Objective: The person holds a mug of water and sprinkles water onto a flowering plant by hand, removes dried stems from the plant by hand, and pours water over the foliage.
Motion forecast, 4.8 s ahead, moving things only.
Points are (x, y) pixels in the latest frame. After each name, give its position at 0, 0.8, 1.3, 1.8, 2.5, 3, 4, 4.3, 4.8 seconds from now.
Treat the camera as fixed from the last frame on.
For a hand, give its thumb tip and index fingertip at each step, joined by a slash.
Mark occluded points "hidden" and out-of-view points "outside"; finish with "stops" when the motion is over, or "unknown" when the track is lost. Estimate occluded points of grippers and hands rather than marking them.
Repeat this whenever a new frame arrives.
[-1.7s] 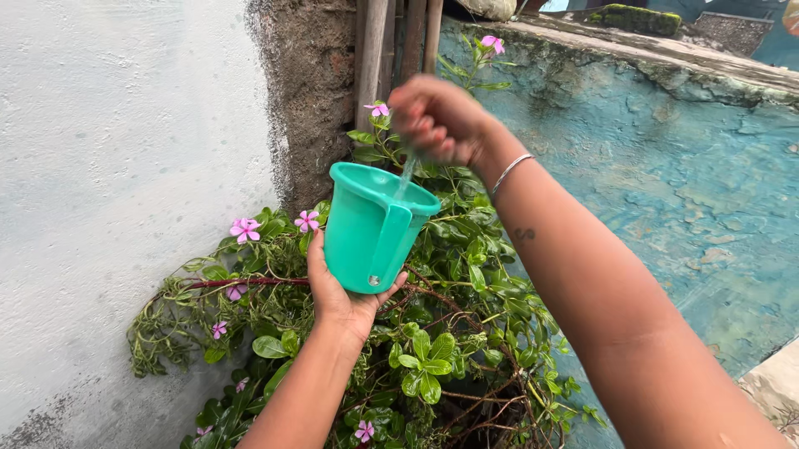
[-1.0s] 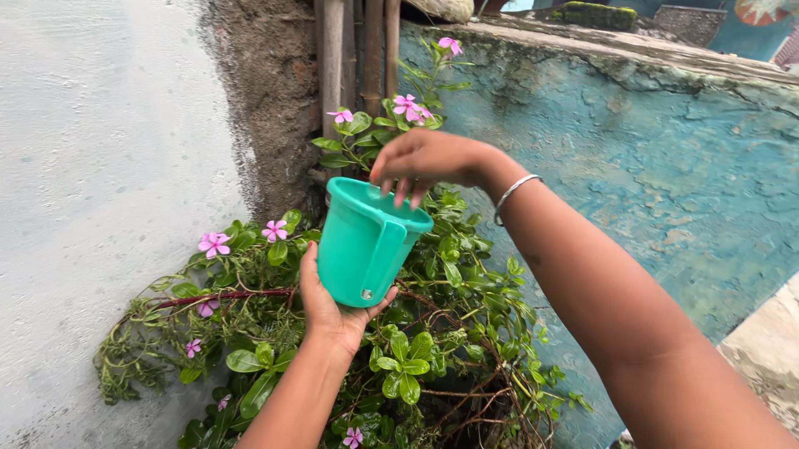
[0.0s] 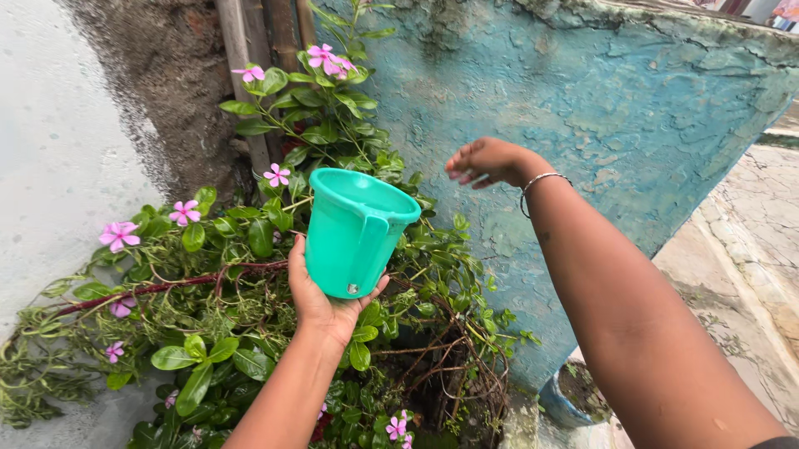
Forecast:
green plastic mug: (357, 232) (433, 254) (428, 287) (424, 333) (389, 366) (352, 408) outside outside outside
left hand: (297, 236)/(348, 233) (377, 253)/(419, 252) (377, 295)/(415, 284) (367, 337)/(406, 323) (331, 381)/(367, 360) (290, 431)/(328, 396) outside outside outside
right hand: (450, 155)/(445, 163) (439, 196)/(448, 204) (494, 187)/(508, 198) (435, 324)/(430, 331) (426, 263)/(459, 258) (423, 266)/(433, 278) (220, 424)/(260, 428) (237, 359)/(272, 369) outside

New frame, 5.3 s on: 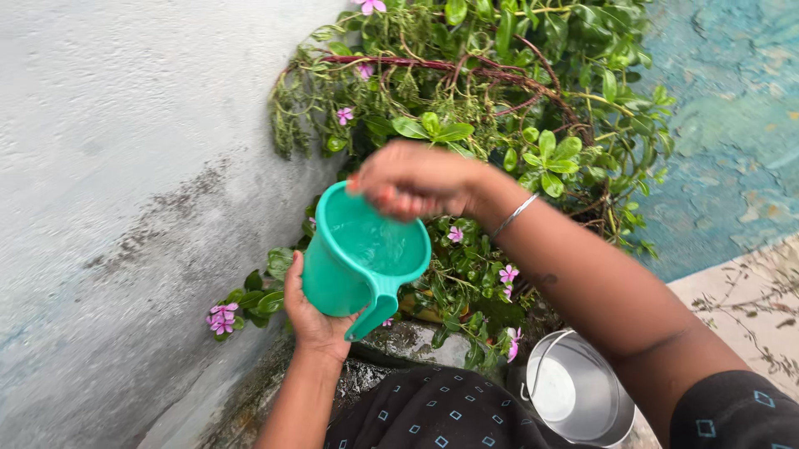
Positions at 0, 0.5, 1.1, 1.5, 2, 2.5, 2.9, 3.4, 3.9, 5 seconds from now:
green plastic mug: (365, 252) (281, 261) (297, 266) (284, 257) (282, 254) (411, 203) (493, 149) (532, 134) (626, 99) (606, 74)
left hand: (294, 254)/(337, 244) (211, 286)/(253, 256) (223, 278)/(264, 260) (206, 277)/(246, 253) (209, 275)/(255, 249) (342, 190)/(390, 186) (423, 138)/(469, 146) (479, 132)/(512, 134) (574, 92)/(595, 99) (563, 64)/(581, 84)
right hand: (360, 184)/(391, 193) (298, 82)/(324, 96) (306, 277)/(305, 271) (283, 125)/(313, 130) (341, 127)/(360, 133) (411, 237)/(382, 215) outside outside (712, 23)/(677, 35) outside

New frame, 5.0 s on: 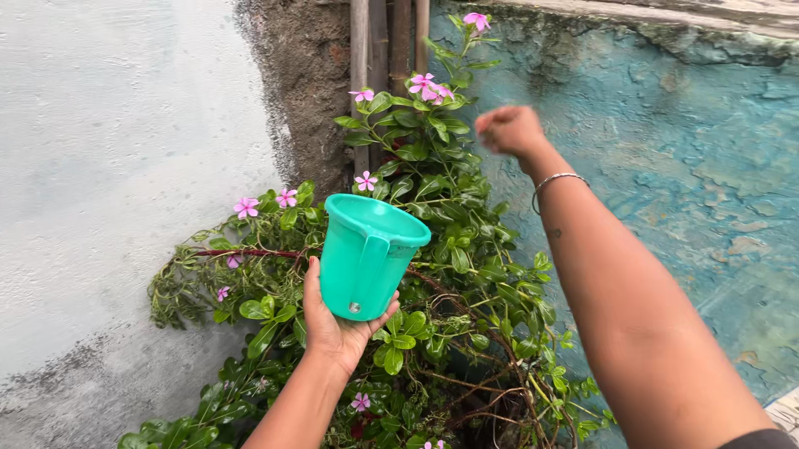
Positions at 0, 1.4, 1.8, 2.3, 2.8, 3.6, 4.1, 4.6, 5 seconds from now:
green plastic mug: (371, 256) (308, 217) (317, 223) (273, 216) (234, 217) (207, 219) (204, 233) (240, 235) (177, 250)
left hand: (312, 258)/(366, 262) (239, 219)/(306, 222) (245, 218)/(314, 227) (199, 220)/(271, 221) (153, 226)/(233, 222) (118, 233)/(201, 226) (122, 249)/(200, 237) (162, 238)/(232, 238) (82, 266)/(171, 257)
right hand: (488, 114)/(481, 111) (391, 102)/(381, 106) (320, 216)/(312, 209) (323, 41)/(357, 68) (326, 122)/(328, 126) (218, 90)/(256, 108) (282, 153)/(274, 143) (248, 216)/(244, 211) (222, 91)/(230, 116)

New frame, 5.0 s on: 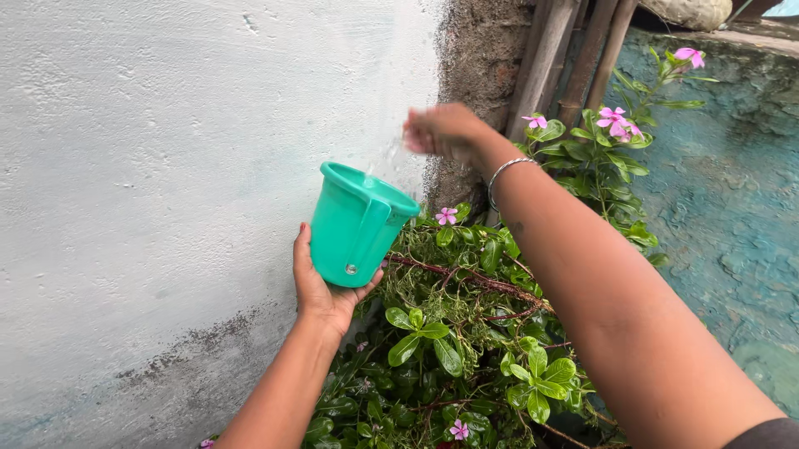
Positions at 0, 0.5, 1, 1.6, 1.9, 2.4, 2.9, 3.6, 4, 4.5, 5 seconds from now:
green plastic mug: (361, 224) (372, 224) (448, 208) (495, 208) (534, 218) (587, 241) (575, 242) (689, 324) (705, 415) outside outside
left hand: (302, 223)/(350, 231) (314, 222)/(360, 231) (390, 200)/(433, 211) (439, 198)/(482, 210) (476, 200)/(516, 223) (531, 217)/(572, 244) (524, 224)/(565, 246) (634, 303)/(674, 334) (639, 391)/(660, 407) (706, 417)/(709, 415) outside
right hand: (414, 96)/(414, 119) (405, 135)/(400, 137) (447, 161)/(475, 166) (603, 150)/(609, 161) (590, 150)/(579, 158) (591, 217)/(594, 221) (686, 179)/(673, 187) (732, 327)/(672, 320) (769, 445)/(707, 411) outside outside

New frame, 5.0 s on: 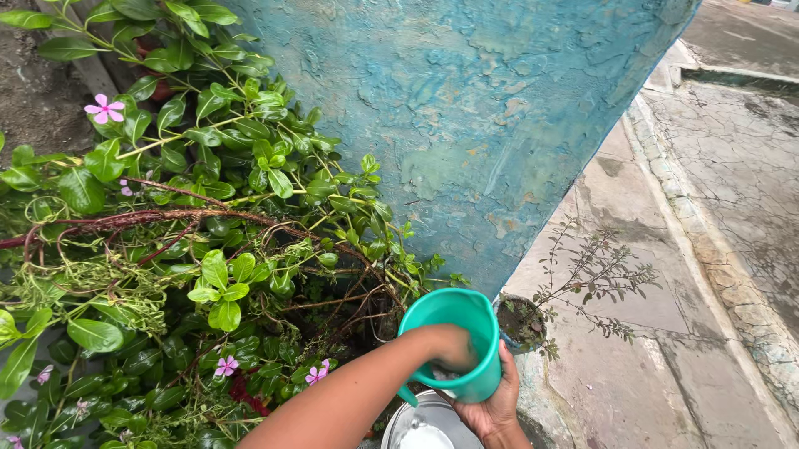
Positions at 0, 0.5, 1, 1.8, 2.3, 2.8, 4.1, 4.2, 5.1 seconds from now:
green plastic mug: (452, 345) (493, 314) (487, 327) (522, 310) (506, 311) (501, 315) (453, 314) (455, 313) (443, 306)
left hand: (475, 371)/(467, 363) (437, 184)/(432, 194) (507, 291)/(505, 286) (437, 178)/(422, 165) (513, 291)/(512, 284) (532, 312)/(513, 328) (481, 331)/(471, 327) (472, 274)/(452, 293) (469, 299)/(467, 288)
right hand: (503, 343)/(464, 333) (544, 320)/(495, 299) (544, 326)/(496, 305) (574, 316)/(527, 292) (562, 314)/(515, 290) (559, 316)/(512, 297) (505, 307)/(458, 296) (509, 306)/(463, 293) (492, 302)/(449, 289)

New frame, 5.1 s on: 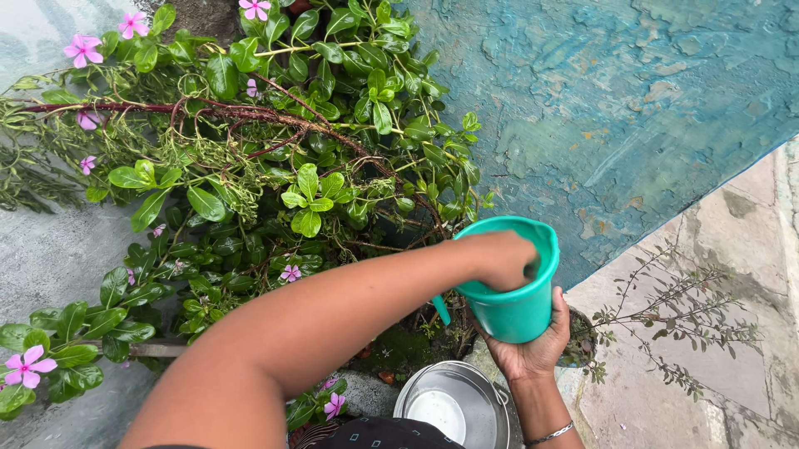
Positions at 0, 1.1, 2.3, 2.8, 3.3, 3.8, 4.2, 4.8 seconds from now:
green plastic mug: (507, 278) (477, 262) (371, 301) (246, 321) (211, 346) (192, 336) (182, 339) (181, 354)
left hand: (534, 282)/(534, 272) (381, 163)/(377, 160) (207, 250)/(203, 253) (183, 297)/(187, 294) (166, 331)/(167, 347) (23, 379)/(16, 412) outside (241, 379)/(255, 352)
right hand: (561, 287)/(517, 265) (534, 268)/(492, 250) (396, 310)/(380, 283) (277, 302)/(266, 293) (233, 324)/(222, 318) (200, 333)/(210, 303) (188, 338)/(200, 304) (189, 350)/(193, 324)

